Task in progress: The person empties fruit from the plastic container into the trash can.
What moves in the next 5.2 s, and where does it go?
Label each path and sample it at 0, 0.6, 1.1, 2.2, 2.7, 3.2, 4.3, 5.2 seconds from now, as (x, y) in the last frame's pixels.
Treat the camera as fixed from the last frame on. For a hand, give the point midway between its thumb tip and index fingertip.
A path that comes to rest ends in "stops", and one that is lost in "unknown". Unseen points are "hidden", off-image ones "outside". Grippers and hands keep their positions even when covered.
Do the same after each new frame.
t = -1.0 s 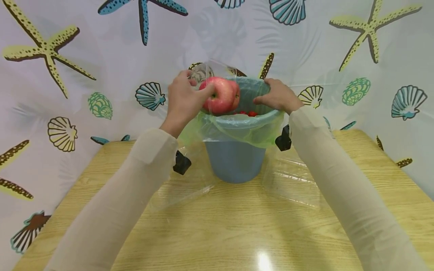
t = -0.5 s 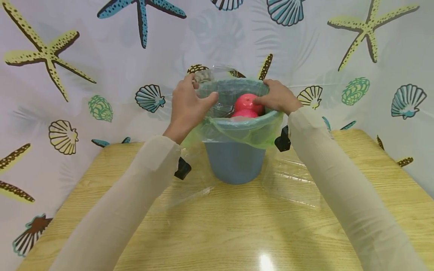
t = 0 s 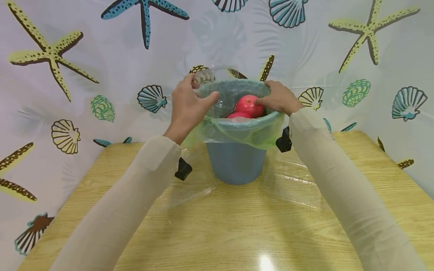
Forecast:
clear plastic container: (216, 91) (201, 82) (162, 85) (116, 119) (129, 143) (152, 165) (204, 202) (220, 217)
left hand: (198, 89) (182, 79) (153, 79) (105, 115) (102, 144) (122, 164) (176, 193) (186, 208)

